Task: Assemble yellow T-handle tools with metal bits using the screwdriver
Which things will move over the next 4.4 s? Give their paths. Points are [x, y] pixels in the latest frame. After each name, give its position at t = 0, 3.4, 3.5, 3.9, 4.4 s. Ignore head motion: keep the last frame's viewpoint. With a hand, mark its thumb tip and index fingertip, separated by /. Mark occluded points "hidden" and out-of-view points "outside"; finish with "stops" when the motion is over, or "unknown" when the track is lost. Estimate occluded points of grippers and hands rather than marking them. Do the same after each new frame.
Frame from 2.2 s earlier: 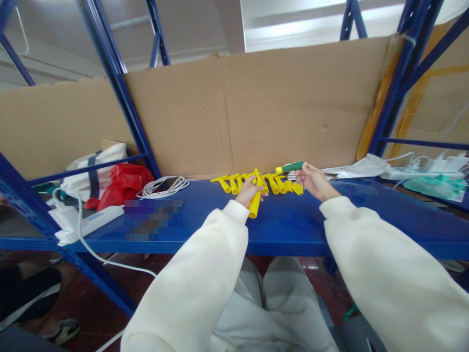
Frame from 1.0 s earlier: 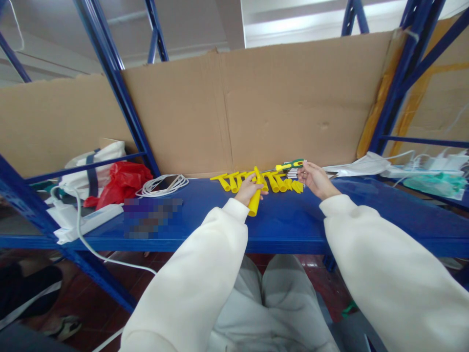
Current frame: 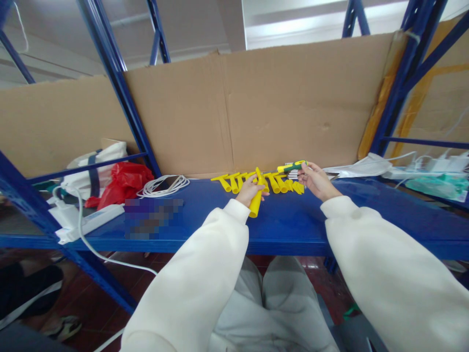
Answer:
green and yellow screwdriver: [289, 167] [285, 193] stops
right hand: [297, 161]/[301, 166] [301, 184]/[301, 189] [308, 182]/[305, 183] [313, 179]/[321, 174] [313, 179]/[317, 177]

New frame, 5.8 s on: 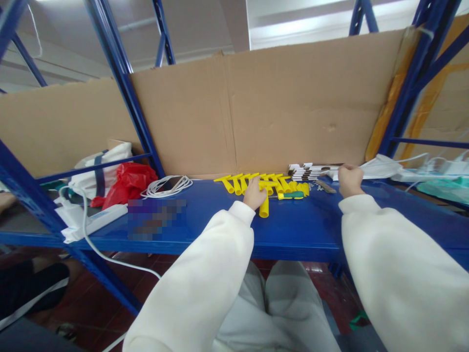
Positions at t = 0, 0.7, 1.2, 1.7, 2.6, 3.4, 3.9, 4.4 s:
yellow T-handle tool: [265, 202] [265, 202] [265, 202] [265, 202] hidden [244, 179] [255, 179] [275, 189]
black and white card sleeve: [311, 174] [277, 180] [271, 179] [273, 174] [276, 168] [281, 168] [273, 178] [270, 178]

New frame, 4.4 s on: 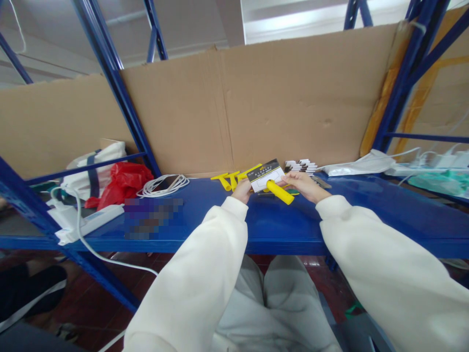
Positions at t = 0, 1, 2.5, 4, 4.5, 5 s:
yellow T-handle tool: [271, 186] [283, 191] [278, 184] hidden [417, 190] [411, 189]
black and white card sleeve: [266, 175] [269, 174] [263, 178] hidden [370, 173] [370, 173]
left hand: [263, 173]/[260, 171] [259, 166]/[263, 173] [260, 179]/[258, 177] [256, 182]/[263, 180] [259, 184]/[266, 184] [258, 184]/[265, 184]
right hand: [276, 177]/[281, 181] [278, 174]/[282, 178] [275, 191]/[265, 189] unknown

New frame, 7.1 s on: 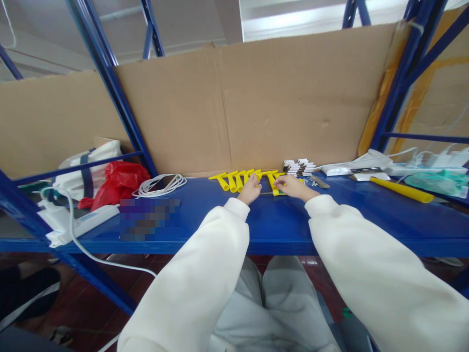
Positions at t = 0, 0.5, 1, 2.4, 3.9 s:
yellow T-handle tool: [258, 177] [259, 172] [261, 177] [255, 196] [265, 187]
small yellow plastic clamp piece: [277, 183] [274, 173] [274, 169] [263, 179] [271, 187]
left hand: [261, 184]/[264, 175] [260, 173]/[261, 162] [268, 170]/[267, 172] [261, 184]/[260, 176] [266, 191]/[265, 188]
right hand: [278, 184]/[271, 186] [275, 181]/[268, 176] [277, 167]/[276, 160] [263, 181]/[254, 177] [312, 176]/[320, 175]

